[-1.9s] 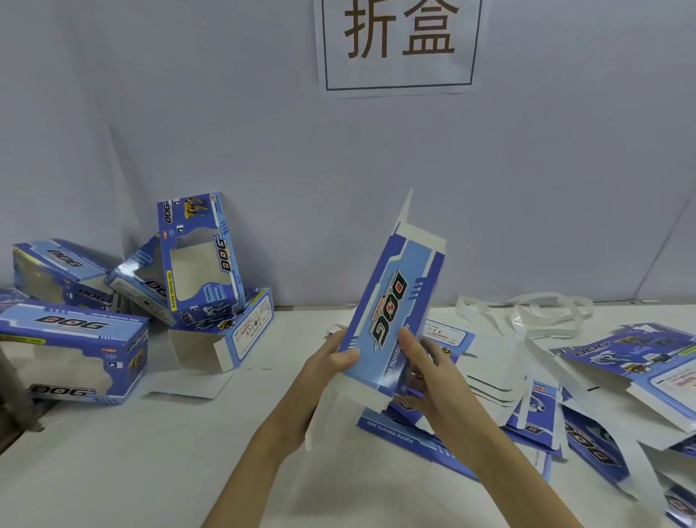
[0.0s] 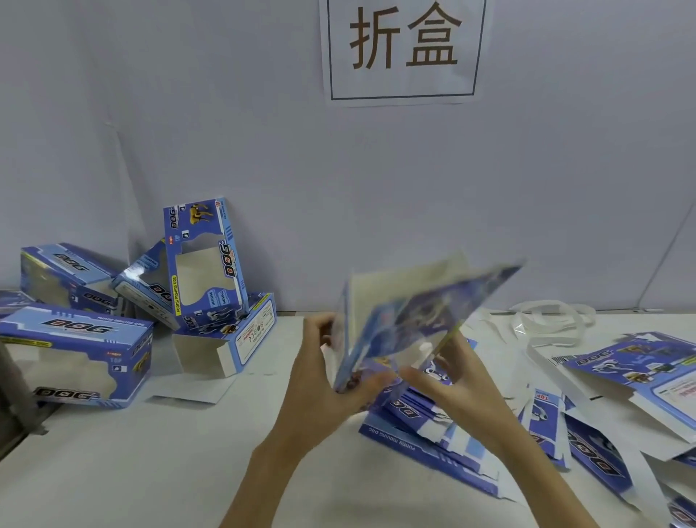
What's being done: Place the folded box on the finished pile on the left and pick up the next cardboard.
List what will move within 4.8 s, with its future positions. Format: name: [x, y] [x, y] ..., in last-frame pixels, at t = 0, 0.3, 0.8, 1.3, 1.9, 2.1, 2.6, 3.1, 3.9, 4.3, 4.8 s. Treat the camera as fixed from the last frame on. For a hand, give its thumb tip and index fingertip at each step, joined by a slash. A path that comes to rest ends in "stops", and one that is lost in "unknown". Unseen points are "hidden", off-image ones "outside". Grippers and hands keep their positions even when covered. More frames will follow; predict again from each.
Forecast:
blue DOG toy box: [402, 321] [323, 301] [403, 329] [393, 323] [368, 358] [373, 358] [384, 368] [381, 380] [380, 385] stops
left hand: [387, 369]/[348, 322] [331, 321]/[288, 303] [380, 347]/[372, 317] [361, 338]/[355, 313] [350, 324]/[305, 261] [353, 329]/[309, 267] [364, 347]/[310, 267] [347, 335]/[306, 276] [352, 335]/[334, 320] [342, 315]/[346, 316] [346, 311]/[337, 283]
right hand: [397, 369]/[404, 329] [361, 379]/[393, 315] [396, 351]/[417, 325] [393, 351]/[440, 304] [397, 370]/[402, 310] [401, 343]/[428, 274] [417, 328]/[431, 268] [416, 336]/[425, 295] [419, 338]/[418, 302] [448, 320]/[423, 321] [437, 316]/[440, 284]

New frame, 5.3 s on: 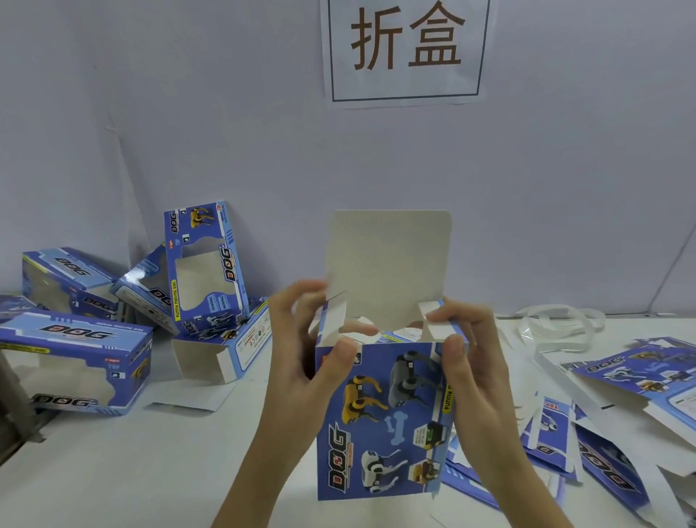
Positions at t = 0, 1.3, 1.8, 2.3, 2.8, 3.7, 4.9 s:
blue DOG toy box: [385, 405] [386, 399] [382, 405] [374, 400] [370, 398] [375, 351] [371, 357]
left hand: [351, 328]/[330, 285] [346, 322]/[339, 299] [337, 327]/[347, 310] [345, 330]/[358, 320] [356, 324]/[349, 312] [364, 257]/[356, 258] [337, 251]/[360, 269]
right hand: [456, 328]/[436, 305] [452, 325]/[449, 283] [459, 351]/[429, 317] [444, 327]/[413, 313] [423, 337]/[402, 314] [409, 262]/[396, 259] [428, 272]/[388, 269]

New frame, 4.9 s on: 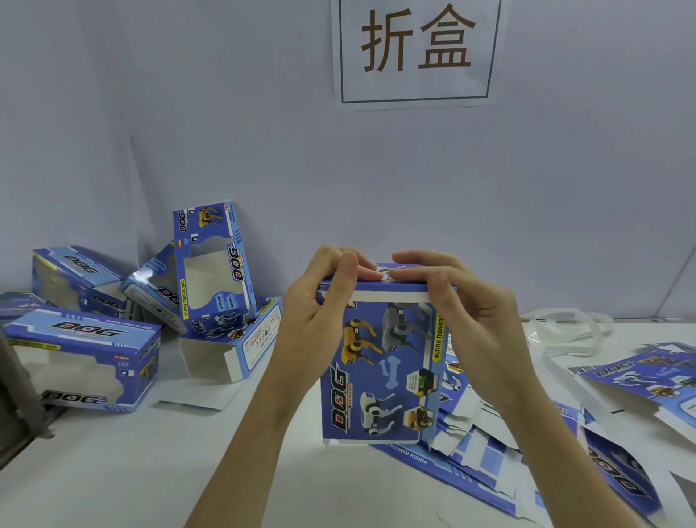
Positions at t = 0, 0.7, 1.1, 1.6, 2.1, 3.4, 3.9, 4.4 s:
blue DOG toy box: [383, 357] [393, 352] [377, 357] [365, 360] [388, 360] [377, 360] [376, 359] [347, 329]
left hand: [350, 251]/[373, 270] [376, 296]/[345, 227] [342, 273]/[355, 259] [342, 279]/[354, 268] [402, 323]/[382, 278] [417, 350]/[375, 269] [402, 322]/[377, 266] [311, 256]/[322, 254]
right hand: [441, 273]/[400, 270] [464, 265]/[432, 259] [442, 286]/[416, 277] [414, 309]/[385, 274] [401, 321]/[384, 267] [400, 317]/[390, 268] [385, 329]/[384, 310] [414, 306]/[409, 260]

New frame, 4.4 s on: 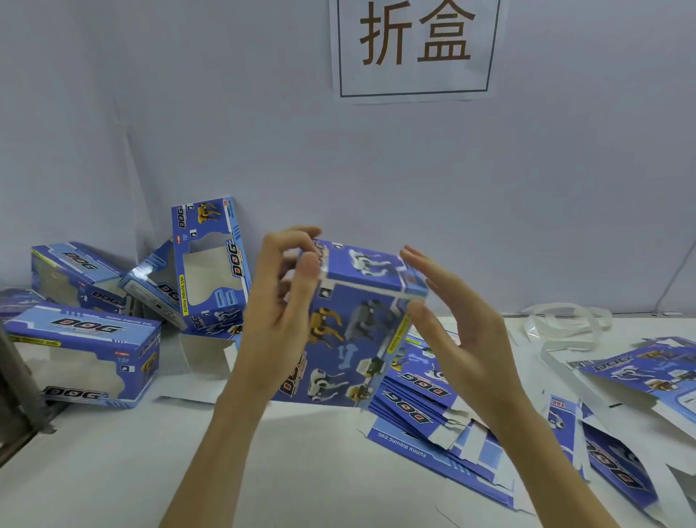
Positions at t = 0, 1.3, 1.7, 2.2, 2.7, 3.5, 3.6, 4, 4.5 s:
blue DOG toy box: [346, 324] [348, 328] [330, 303] [359, 308] [347, 298] [374, 376] stops
left hand: [309, 251]/[320, 249] [308, 272]/[311, 260] [226, 249]/[257, 248] [274, 286]/[289, 270] [297, 308]/[326, 303] [357, 322]/[340, 322] [356, 316]/[341, 319] [359, 310]/[328, 278] [355, 319]/[339, 312]
right hand: [413, 301]/[408, 255] [411, 298]/[378, 283] [372, 339]/[402, 263] [409, 347]/[420, 285] [398, 328]/[433, 272] [396, 333]/[396, 311] [399, 325]/[398, 311] [403, 327]/[409, 283] [409, 328]/[409, 308]

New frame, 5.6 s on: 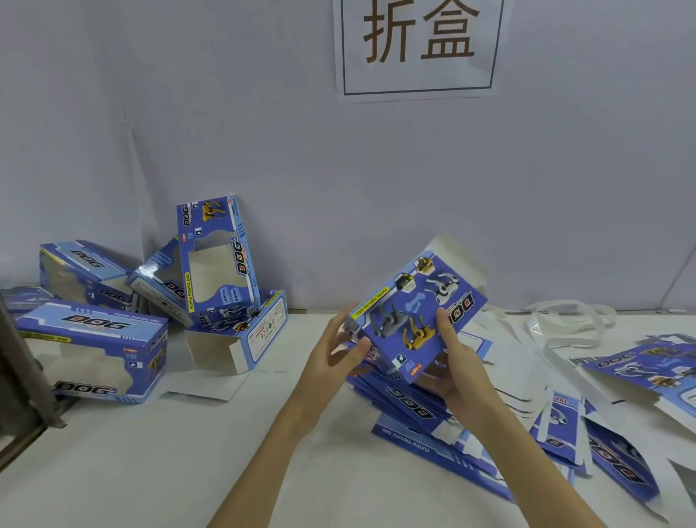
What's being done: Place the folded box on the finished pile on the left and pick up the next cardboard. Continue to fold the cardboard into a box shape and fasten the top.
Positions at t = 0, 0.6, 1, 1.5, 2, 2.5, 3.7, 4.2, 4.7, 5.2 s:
blue DOG toy box: [415, 311] [369, 320] [365, 297] [346, 311] [387, 301] [348, 293] [117, 277] stops
blue DOG toy box: [457, 351] [457, 351] [457, 351] [457, 351] [457, 351] [457, 351] [419, 359] [396, 271] [400, 335] [375, 359]
left hand: [368, 335]/[360, 309] [331, 312]/[331, 309] [336, 317]/[331, 324] [336, 321]/[347, 311] [364, 322]/[347, 297] [280, 332]/[311, 334] [291, 346]/[320, 366] [334, 343]/[331, 332] [335, 346]/[340, 354] [357, 358]/[316, 320]
right hand: [434, 315]/[415, 328] [379, 347]/[413, 305] [384, 361]/[404, 298] [396, 335]/[390, 321] [391, 336]/[402, 317] [390, 339]/[394, 312] [375, 376]/[399, 350] [430, 261]/[418, 276] [477, 331]/[453, 337] [425, 337]/[407, 345]

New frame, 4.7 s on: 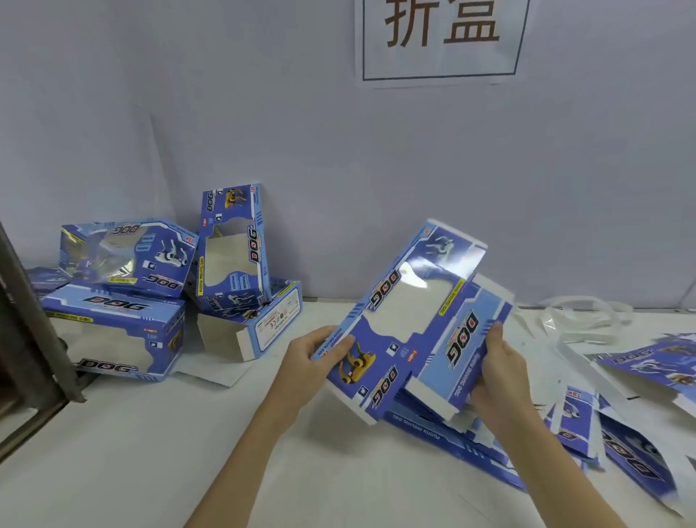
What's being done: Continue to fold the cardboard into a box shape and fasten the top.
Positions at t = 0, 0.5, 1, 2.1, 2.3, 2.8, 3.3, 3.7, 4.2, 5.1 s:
blue DOG toy box: [419, 321] [390, 343] [391, 341] [407, 327] [418, 329] [400, 344] [377, 338] [377, 365] [396, 391] [389, 401]
left hand: [349, 332]/[353, 341] [371, 345]/[329, 307] [413, 381]/[336, 300] [372, 361]/[383, 350] [375, 326]/[379, 318] [377, 344]/[355, 324] [351, 316]/[363, 327] [351, 304]/[329, 269] [380, 320]/[368, 292] [365, 328]/[368, 301]
right hand: [492, 322]/[467, 328] [440, 327]/[420, 335] [442, 341]/[426, 335] [421, 348]/[426, 330] [426, 349]/[435, 330] [430, 355]/[421, 367] [421, 353]/[411, 335] [425, 357]/[431, 307] [444, 344]/[448, 296] [441, 348]/[439, 309]

